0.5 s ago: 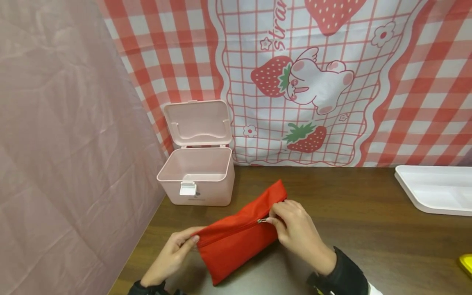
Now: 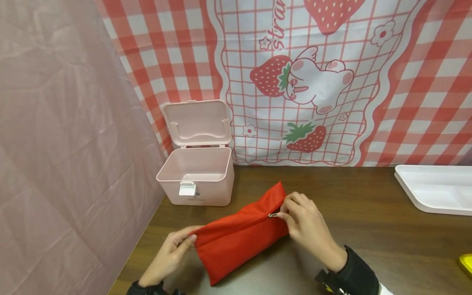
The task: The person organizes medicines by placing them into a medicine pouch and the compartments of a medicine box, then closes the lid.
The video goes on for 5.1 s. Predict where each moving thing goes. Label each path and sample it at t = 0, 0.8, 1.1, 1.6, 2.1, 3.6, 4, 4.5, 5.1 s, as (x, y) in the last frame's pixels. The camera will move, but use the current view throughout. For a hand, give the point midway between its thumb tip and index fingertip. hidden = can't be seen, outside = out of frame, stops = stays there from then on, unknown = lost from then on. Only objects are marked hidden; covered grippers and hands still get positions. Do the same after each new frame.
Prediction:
red zippered pouch: (242, 235) (242, 235) (241, 236) (242, 235) (241, 234) (235, 235) (222, 212) (195, 170) (188, 145)
left hand: (206, 232) (203, 230) (201, 228) (200, 229) (197, 226) (210, 244) (193, 214) (164, 169) (157, 140)
right hand: (283, 214) (295, 209) (298, 207) (302, 205) (303, 207) (278, 232) (263, 214) (239, 175) (229, 157)

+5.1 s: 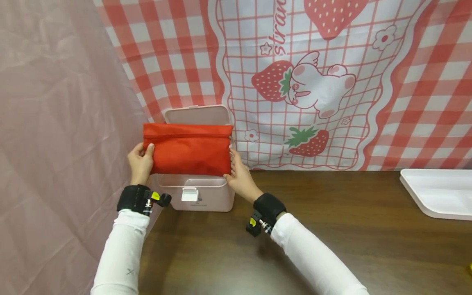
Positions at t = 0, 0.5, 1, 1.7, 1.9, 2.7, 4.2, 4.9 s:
red zippered pouch: (190, 150) (189, 156) (191, 166) (193, 171) (195, 172) (201, 177) stops
left hand: (159, 145) (158, 143) (163, 152) (174, 159) (178, 161) (191, 173) (184, 166) (234, 162)
right hand: (231, 162) (229, 171) (227, 174) (230, 171) (229, 171) (227, 174) (231, 177) (291, 179)

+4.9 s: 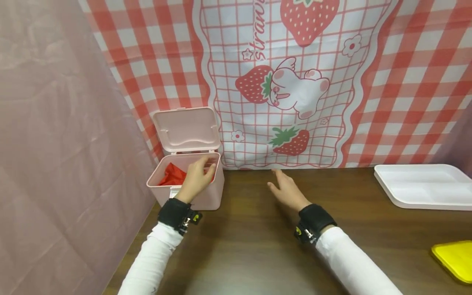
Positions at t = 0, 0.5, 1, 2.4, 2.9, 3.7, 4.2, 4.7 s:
white compartment tray: (428, 186) (428, 186) (428, 186) (421, 186) (399, 192) (370, 203) (344, 211) (321, 221)
left hand: (220, 161) (264, 170) (303, 179) (382, 195) (369, 194) (337, 200) (309, 208) (286, 217)
right hand: (274, 176) (344, 174) (410, 179) unknown

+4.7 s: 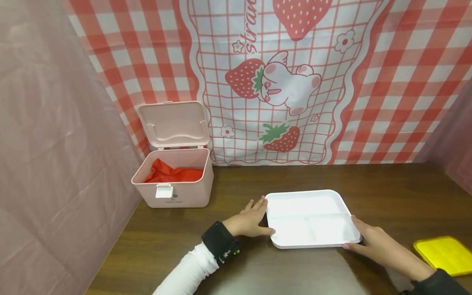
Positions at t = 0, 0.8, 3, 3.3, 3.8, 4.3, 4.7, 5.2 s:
white compartment tray: (310, 219) (290, 234) stops
yellow pill case: (445, 255) (445, 255) (423, 247) (395, 233) (347, 217) (307, 208) (294, 212) (295, 215)
right hand: (350, 231) (336, 251) (414, 244) (390, 231) (344, 218) (307, 209) (289, 215) (290, 221)

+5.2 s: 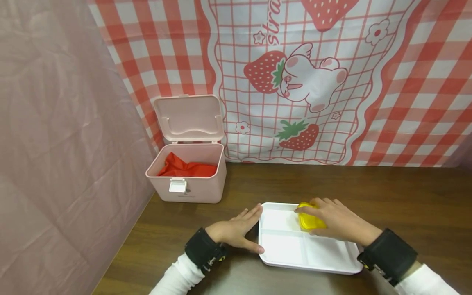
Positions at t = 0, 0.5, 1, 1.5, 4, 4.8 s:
yellow pill case: (313, 218) (317, 218) (316, 222) (324, 223) stops
right hand: (307, 223) (310, 225) (307, 230) (321, 225) unknown

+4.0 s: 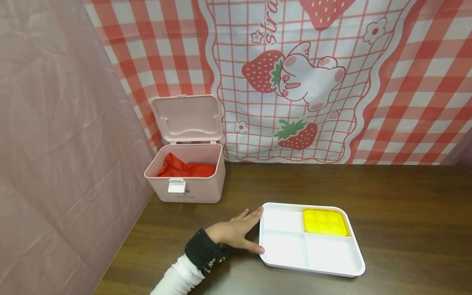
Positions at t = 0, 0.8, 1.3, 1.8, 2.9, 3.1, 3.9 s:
red and white wipe packets: hidden hidden (383, 256) (333, 239) (283, 247) stops

